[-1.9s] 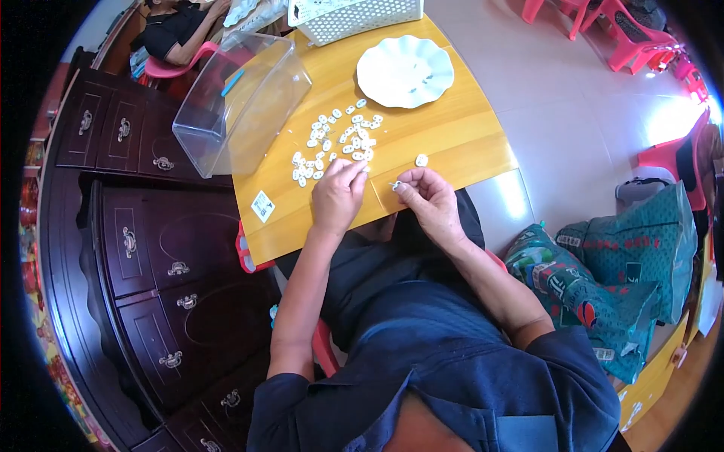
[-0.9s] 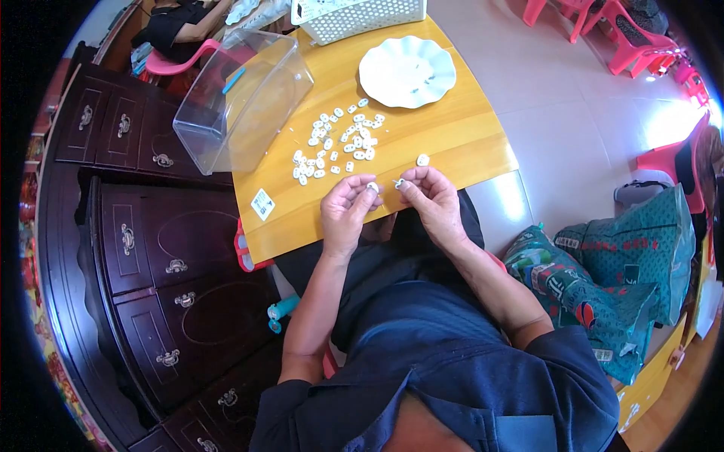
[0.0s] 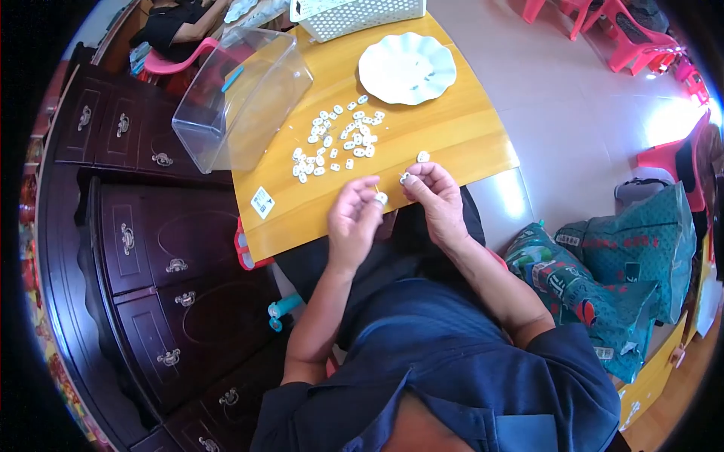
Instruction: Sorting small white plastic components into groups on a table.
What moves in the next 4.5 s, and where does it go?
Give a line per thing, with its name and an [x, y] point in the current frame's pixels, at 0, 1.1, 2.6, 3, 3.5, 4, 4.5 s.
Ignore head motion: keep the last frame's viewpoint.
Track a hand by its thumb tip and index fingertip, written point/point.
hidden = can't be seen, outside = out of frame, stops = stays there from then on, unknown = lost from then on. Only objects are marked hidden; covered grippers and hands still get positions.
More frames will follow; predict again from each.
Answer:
small white plastic insert: [404, 177] [387, 197] [389, 196] hidden hidden hidden hidden
white oval plastic shell: [381, 198] [376, 193] [386, 195] [388, 179] [423, 154] stops
left hand: [383, 202]/[380, 184] [376, 199]/[377, 183] [390, 199]/[388, 186] [391, 185]/[387, 176] [421, 161]/[416, 151] [335, 141]/[331, 143] [337, 142]/[333, 143]
right hand: [408, 178]/[408, 172] [390, 197]/[389, 193] [398, 189]/[388, 200] [411, 176]/[405, 183] [432, 172]/[430, 180] [415, 179]/[415, 185] [411, 181]/[411, 187]

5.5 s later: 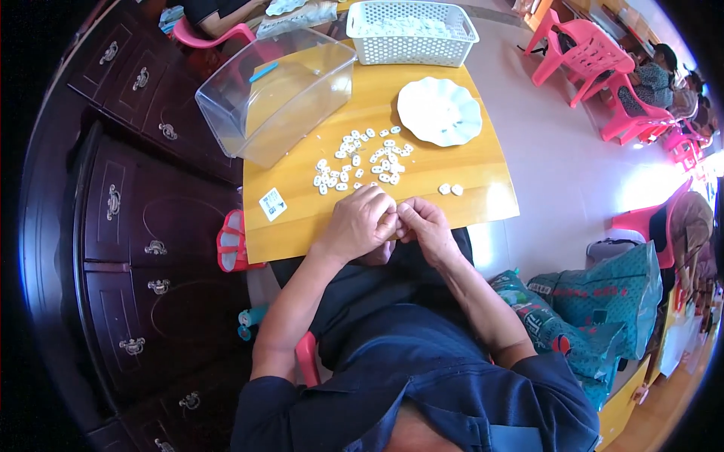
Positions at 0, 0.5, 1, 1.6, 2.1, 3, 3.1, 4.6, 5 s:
left hand: [392, 214]/[385, 211] [363, 201]/[361, 204] [339, 213]/[339, 216] [330, 217]/[329, 222] [334, 212]/[335, 215] [392, 220]/[393, 218] [393, 222]/[393, 219] [379, 191]/[384, 176] [379, 180]/[382, 172]
right hand: [402, 204]/[396, 214] [378, 192]/[377, 201] [386, 158]/[384, 153] [362, 183]/[367, 177] [358, 186]/[365, 181] [409, 227]/[406, 221] [409, 227]/[408, 222] [414, 220]/[419, 217] [419, 219]/[423, 216]

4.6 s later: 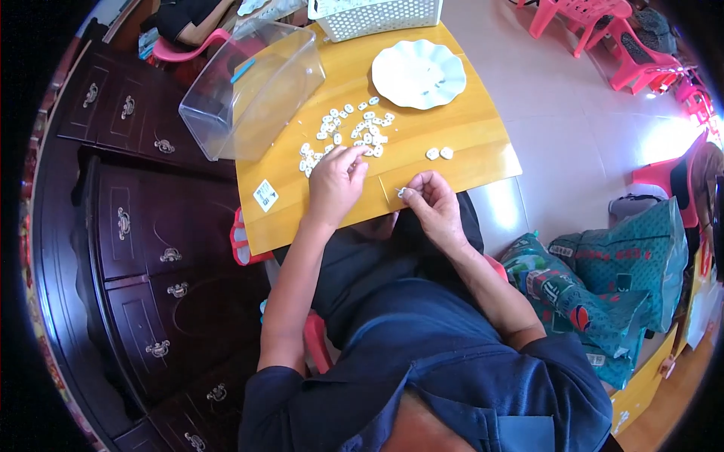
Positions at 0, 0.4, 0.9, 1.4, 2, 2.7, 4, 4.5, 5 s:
white oval plastic shell: hidden hidden [378, 181] [389, 189] [397, 194] [402, 193] [406, 194] [415, 189] [434, 167]
left hand: [365, 166]/[368, 150] [367, 154]/[368, 146] [375, 181]/[379, 173] [384, 194]/[389, 183] [393, 197]/[399, 186] [407, 207]/[404, 179] [409, 200]/[408, 185] [367, 169]/[365, 156] [365, 127]/[363, 130]
right hand: [405, 191]/[410, 188] [410, 189]/[414, 186] [406, 193]/[410, 189] [402, 196]/[408, 194] [404, 196]/[407, 191] [408, 192]/[414, 185] [413, 190]/[416, 188] [423, 183]/[426, 183] [439, 164]/[445, 162]

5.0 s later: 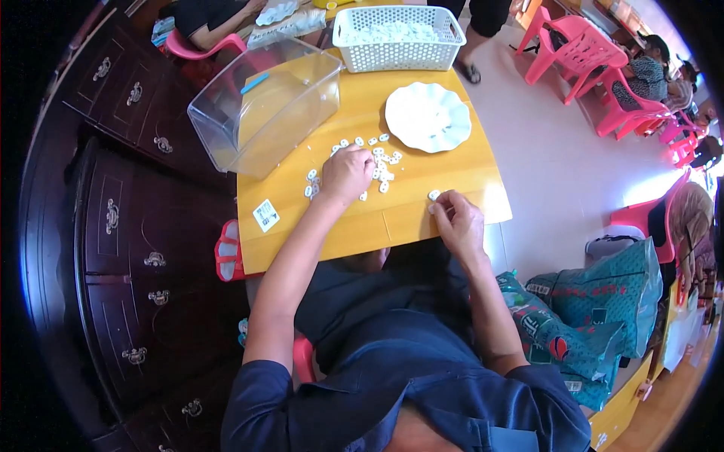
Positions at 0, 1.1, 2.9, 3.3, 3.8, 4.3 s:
small white plastic insert: hidden hidden hidden [346, 167] [395, 232] [394, 236]
left hand: [370, 163]/[367, 165] [370, 167]/[366, 165] [341, 243]/[338, 244] [338, 237]/[337, 238] [375, 233]/[376, 232] [386, 236]/[386, 236]
right hand: [437, 206]/[443, 204] [435, 201]/[441, 200] [351, 184]/[351, 181] [353, 184]/[355, 177] [400, 227]/[396, 225] [400, 234]/[397, 231]

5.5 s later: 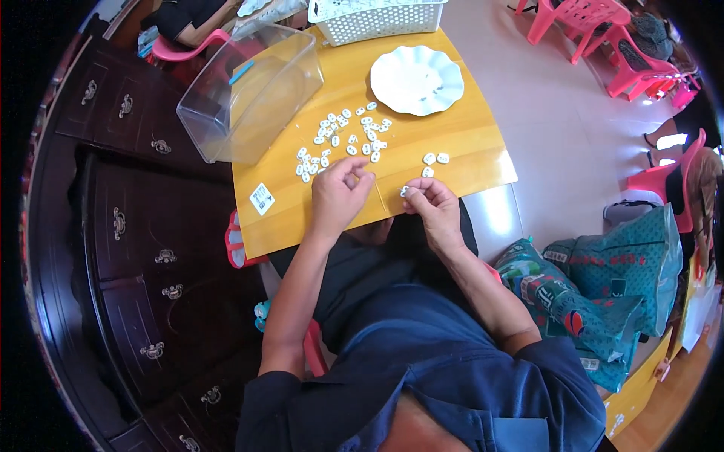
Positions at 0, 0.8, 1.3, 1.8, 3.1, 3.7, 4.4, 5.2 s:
white oval plastic shell: hidden [381, 164] [384, 188] hidden [388, 194] [392, 198] stops
left hand: [368, 175]/[363, 166] [380, 166]/[375, 161] [383, 195]/[386, 180] [378, 195]/[380, 184] [384, 204]/[386, 185] [388, 205]/[393, 188] [387, 203]/[392, 189] [398, 205]/[397, 189]

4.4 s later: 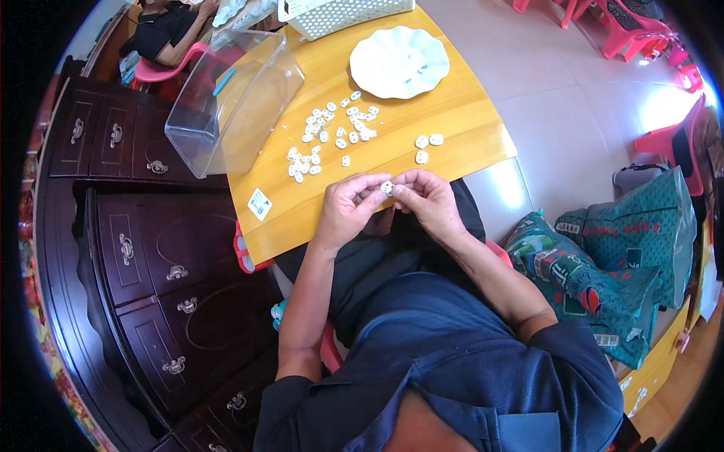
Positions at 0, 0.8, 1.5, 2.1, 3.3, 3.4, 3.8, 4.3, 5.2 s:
left hand: [383, 193]/[386, 178] [394, 194]/[390, 178] [394, 194]/[392, 180] [395, 193]/[392, 178] [338, 172]/[332, 158] [330, 163]/[324, 150] [329, 148]/[323, 139] [336, 159]/[332, 149] [346, 197]/[340, 193]
right hand: [395, 188]/[393, 184] [400, 180]/[394, 186] [402, 182]/[394, 189] [403, 181]/[395, 190] [409, 179]/[420, 179] [408, 170]/[419, 171] [409, 153]/[421, 154] [389, 141]/[398, 141] [353, 157]/[359, 149]

